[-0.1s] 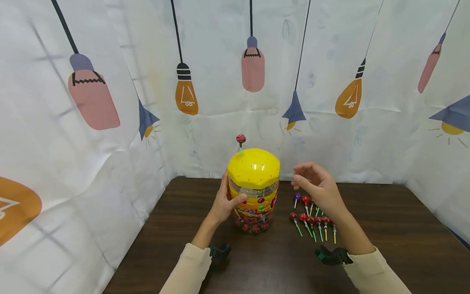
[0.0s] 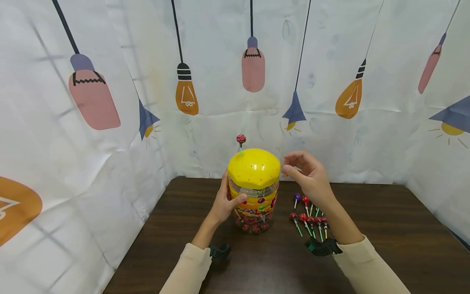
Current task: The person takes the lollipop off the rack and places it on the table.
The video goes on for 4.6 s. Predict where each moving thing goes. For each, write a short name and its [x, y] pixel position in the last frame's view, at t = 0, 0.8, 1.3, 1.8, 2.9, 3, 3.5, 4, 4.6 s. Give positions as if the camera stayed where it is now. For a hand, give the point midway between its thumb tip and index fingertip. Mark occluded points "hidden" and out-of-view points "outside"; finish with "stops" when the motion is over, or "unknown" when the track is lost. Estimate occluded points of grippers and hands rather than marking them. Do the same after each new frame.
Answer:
red lollipop with green stick: [241, 141] [241, 141] [240, 141] [240, 141] [248, 138] [251, 138] [273, 146] [297, 161] [318, 185]
right hand: [279, 164] [237, 137] [232, 138] [233, 138] [241, 134] [244, 134] [267, 143] [291, 157] [314, 181]

